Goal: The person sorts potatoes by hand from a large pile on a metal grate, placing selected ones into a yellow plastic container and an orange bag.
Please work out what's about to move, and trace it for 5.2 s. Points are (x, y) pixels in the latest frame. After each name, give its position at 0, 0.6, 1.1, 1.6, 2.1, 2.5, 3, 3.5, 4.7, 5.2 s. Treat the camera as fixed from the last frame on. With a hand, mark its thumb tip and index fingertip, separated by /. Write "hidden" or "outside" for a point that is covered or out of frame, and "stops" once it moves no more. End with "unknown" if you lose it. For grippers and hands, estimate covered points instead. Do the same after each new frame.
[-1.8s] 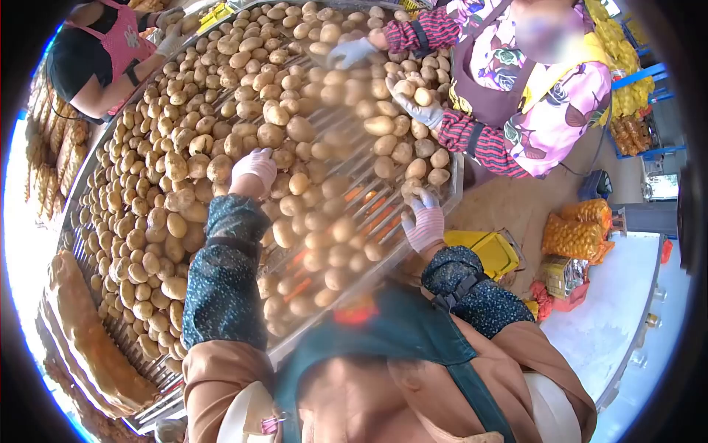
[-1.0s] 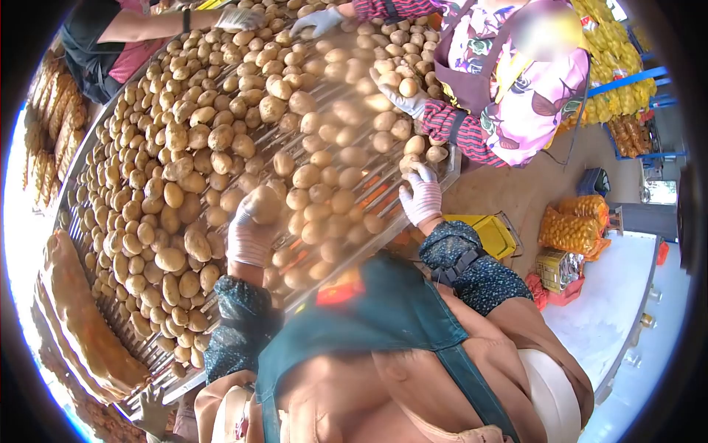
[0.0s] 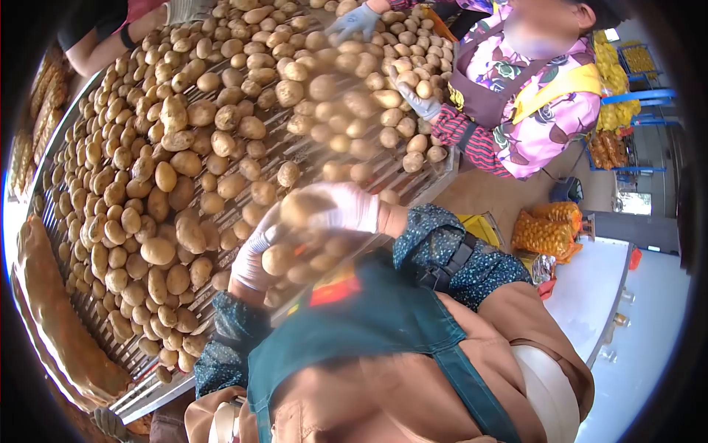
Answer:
large round potato: (278, 260) (263, 257) (267, 257) (258, 245) (252, 258) (237, 272) (223, 260) (247, 246) (458, 259) hidden
large oval potato: (305, 208) (263, 222) (271, 221) (260, 206) (249, 223) (234, 236) (221, 223) (246, 211) (469, 246) hidden
pale oval potato: hidden hidden hidden (352, 118) (294, 226) (285, 196) (276, 160) (306, 227) (470, 295) hidden
long yellow potato: hidden hidden hidden hidden hidden hidden (248, 132) (270, 196) (478, 276) hidden
left hand: (276, 224)/(288, 201) (232, 214)/(266, 201) (244, 217)/(273, 205) (235, 209)/(265, 194) (230, 222)/(252, 209) (215, 237)/(241, 216) (204, 228)/(226, 205) (226, 215)/(252, 205) (470, 235)/(467, 239) (415, 236)/(412, 233)
right hand: (310, 220)/(300, 194) (355, 123)/(356, 117) (376, 111)/(383, 99) (361, 100)/(351, 100) (264, 215)/(250, 197) (237, 145)/(232, 133) (252, 136)/(251, 135) (283, 201)/(265, 201) (481, 278)/(474, 273) (466, 260)/(461, 259)

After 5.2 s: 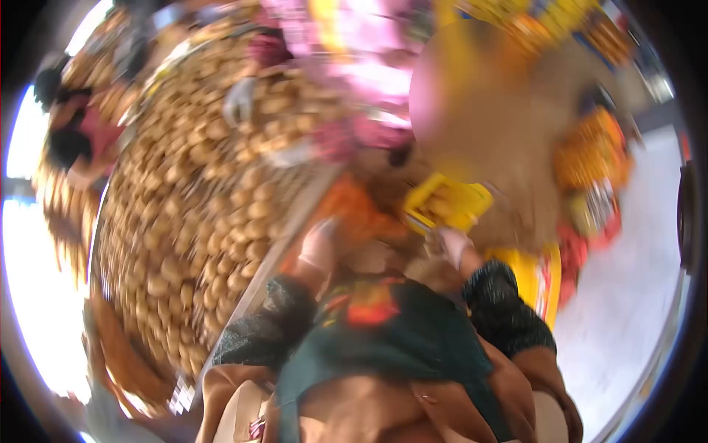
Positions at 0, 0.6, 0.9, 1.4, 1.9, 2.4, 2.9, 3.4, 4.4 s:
small brown potato: hidden hidden hidden (176, 224) (60, 119) hidden hidden hidden hidden
left hand: (331, 222)/(335, 219) (189, 264)/(182, 260) (178, 234)/(168, 230) (180, 223)/(178, 215) (89, 165)/(93, 156) (162, 253)/(156, 248) (191, 239)/(182, 227) (146, 239)/(153, 235) (185, 225)/(174, 211)
right hand: (432, 227)/(428, 228) (281, 193)/(286, 183) (286, 191)/(291, 186) (286, 190)/(290, 188) (290, 190)/(296, 187) (289, 187)/(294, 184) (282, 196)/(286, 192) (283, 196)/(287, 191) (285, 192)/(290, 187)

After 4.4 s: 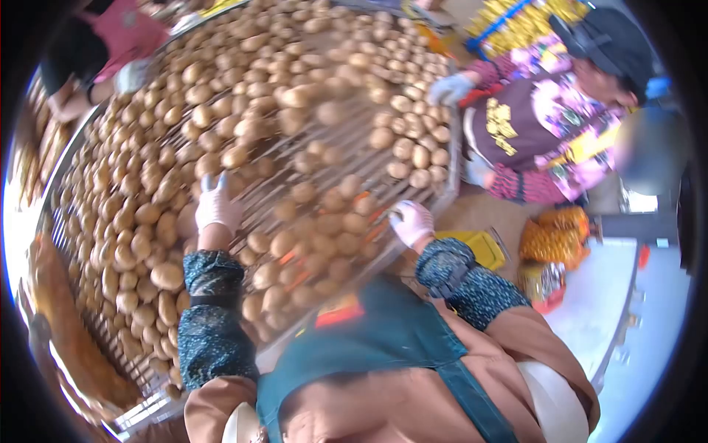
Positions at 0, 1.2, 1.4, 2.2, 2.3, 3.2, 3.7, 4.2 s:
large tan potato: hidden (410, 271) (445, 272) (498, 257) hidden hidden hidden hidden
oblong tan potato: hidden hidden hidden hidden hidden (264, 358) (273, 314) (285, 260)
left hand: (232, 201)/(218, 175) (398, 234)/(412, 233) (450, 247)/(452, 255) (410, 287)/(402, 272) (387, 293)/(381, 277) (291, 310)/(256, 300) (272, 294)/(236, 287) (267, 238)/(281, 231)
right hand: (392, 214)/(395, 210) (414, 291)/(414, 235) (446, 293)/(441, 247) (508, 255)/(503, 254) (498, 253)/(496, 251) (391, 239)/(392, 219) stops

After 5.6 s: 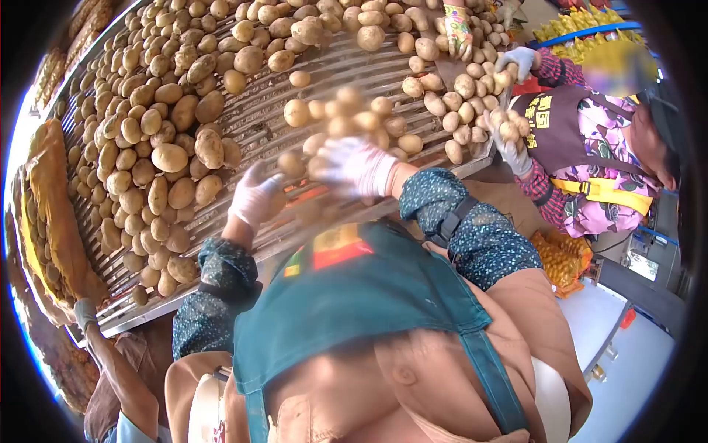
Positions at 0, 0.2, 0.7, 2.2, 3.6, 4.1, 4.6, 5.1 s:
oblong tan potato: (273, 204) (259, 205) (292, 198) (500, 264) hidden hidden hidden hidden
smooth pale potato: hidden (388, 101) (346, 144) (505, 256) hidden hidden hidden hidden
left hand: (282, 179)/(269, 165) (264, 177)/(258, 163) (291, 165)/(300, 170) (332, 216)/(311, 192) (316, 160)/(307, 128) (366, 108)/(360, 77) (290, 43)/(269, 28) (212, 66)/(209, 43)
right hand: (339, 188)/(324, 172) (378, 125)/(379, 105) (343, 154)/(345, 116) (513, 251)/(507, 251) (446, 160)/(449, 159) stops

